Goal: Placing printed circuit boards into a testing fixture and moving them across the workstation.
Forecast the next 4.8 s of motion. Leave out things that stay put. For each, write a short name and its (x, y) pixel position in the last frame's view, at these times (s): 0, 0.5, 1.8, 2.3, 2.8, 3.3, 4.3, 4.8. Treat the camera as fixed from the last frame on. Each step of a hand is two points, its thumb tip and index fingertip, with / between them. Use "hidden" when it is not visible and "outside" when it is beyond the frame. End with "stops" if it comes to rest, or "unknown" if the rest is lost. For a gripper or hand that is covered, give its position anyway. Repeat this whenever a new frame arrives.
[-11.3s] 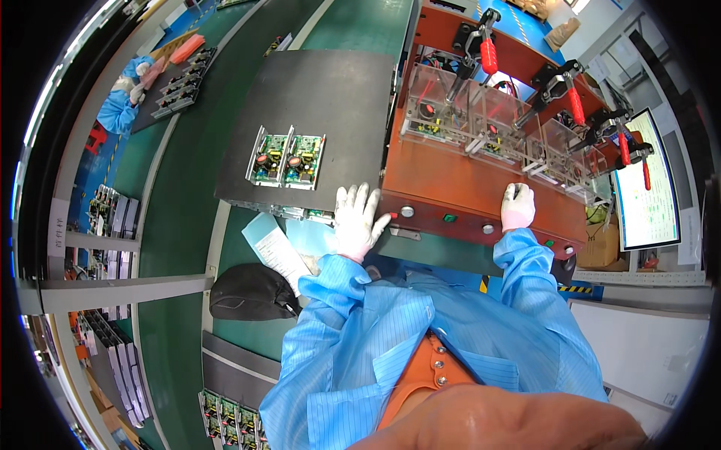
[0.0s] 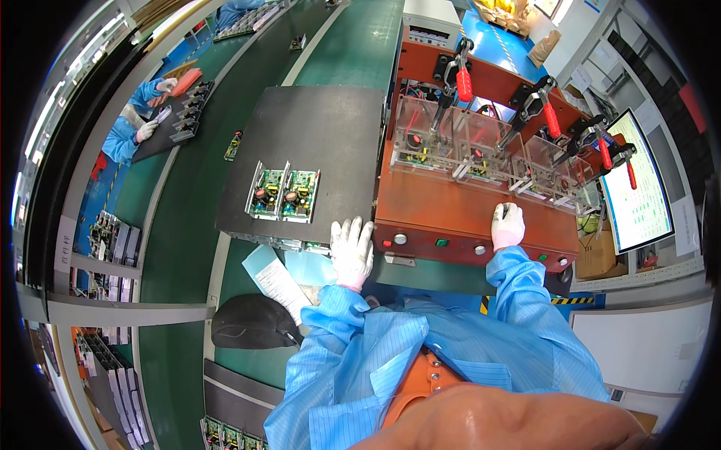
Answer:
green circuit board with metal side rails: (233, 145) (233, 145) (233, 145) (233, 145) (233, 145) (233, 145) (233, 145) (229, 168)

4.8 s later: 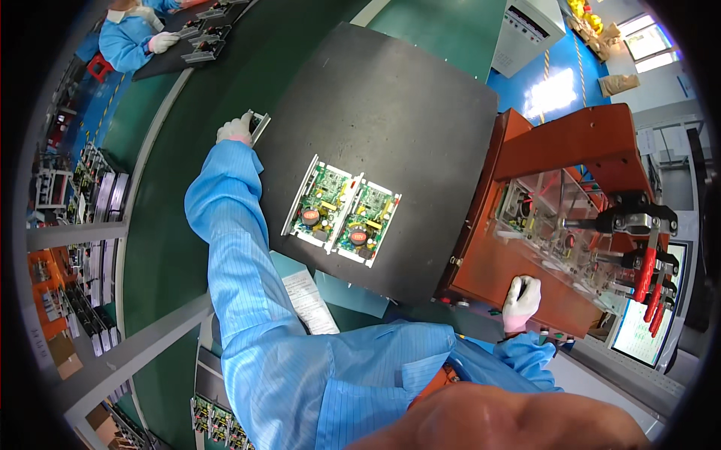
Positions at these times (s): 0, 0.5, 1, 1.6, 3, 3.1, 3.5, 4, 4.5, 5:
green circuit board with metal side rails: (256, 126) (225, 115) (262, 182) (267, 184) (274, 182) stops
left hand: (249, 130)/(248, 117) (225, 112)/(212, 107) (245, 153)/(226, 164) (258, 160)/(243, 160) (281, 182)/(268, 153) (342, 213)/(334, 176) (476, 311)/(490, 281) (481, 302)/(495, 271) (483, 299)/(496, 268) (477, 304)/(496, 268)
right hand: (517, 281)/(520, 281) (517, 278)/(520, 278) (515, 271)/(519, 271) (515, 272)/(520, 271) (509, 268)/(512, 270) (509, 267)/(513, 270) (529, 273)/(529, 270) (561, 285)/(557, 288) (560, 285)/(556, 290) (629, 296)/(640, 285)

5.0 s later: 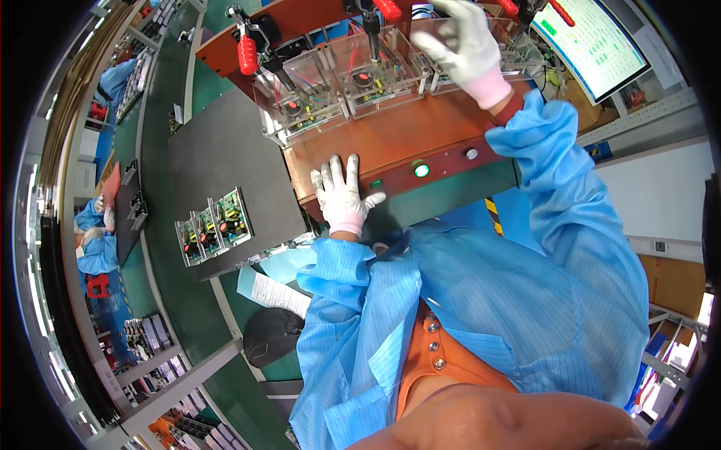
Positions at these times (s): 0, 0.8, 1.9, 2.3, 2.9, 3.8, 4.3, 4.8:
green circuit board with metal side rails: (370, 85) (370, 85) (368, 183) (299, 382) (343, 395) (288, 403) (294, 408) (282, 414)
red-handled toggle clamp with clear press plate: (370, 10) outside outside outside outside outside outside outside
left hand: (380, 193)/(354, 156) (393, 170)/(372, 139) (367, 185)/(359, 179) (311, 380)/(304, 381) (350, 372)/(343, 387) (294, 385)/(291, 398) (294, 392)/(295, 405) (235, 341)/(221, 345)
right hand: (427, 31)/(431, 10) outside outside outside outside outside outside outside

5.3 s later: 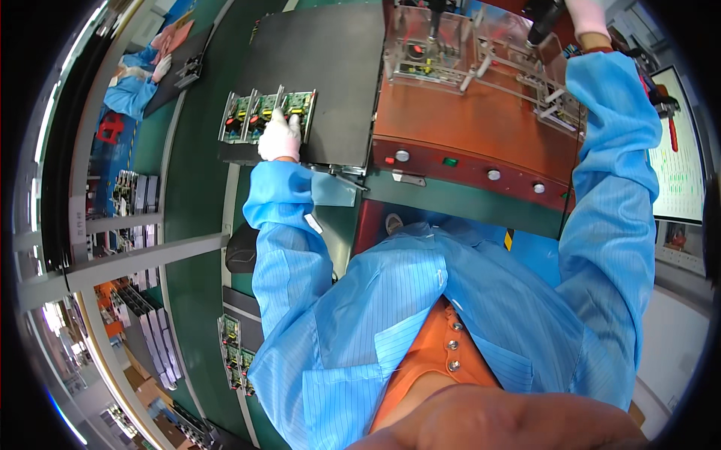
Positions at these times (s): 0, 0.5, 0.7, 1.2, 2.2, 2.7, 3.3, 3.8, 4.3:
green circuit board with metal side rails: (296, 115) (441, 145) (493, 134) (494, 109) (499, 79) (499, 79) (508, 79) stops
red-handled toggle clamp with clear press plate: (548, 16) (530, 36) (532, 32) (539, 29) hidden hidden hidden (581, 42) (581, 42)
left hand: (298, 118)/(279, 113) (415, 156)/(407, 136) (470, 141)/(467, 124) (471, 108)/(472, 97) (495, 128)/(487, 99) (497, 127)/(488, 96) (496, 127)/(488, 97) (517, 169)/(516, 139) (557, 199)/(566, 168)

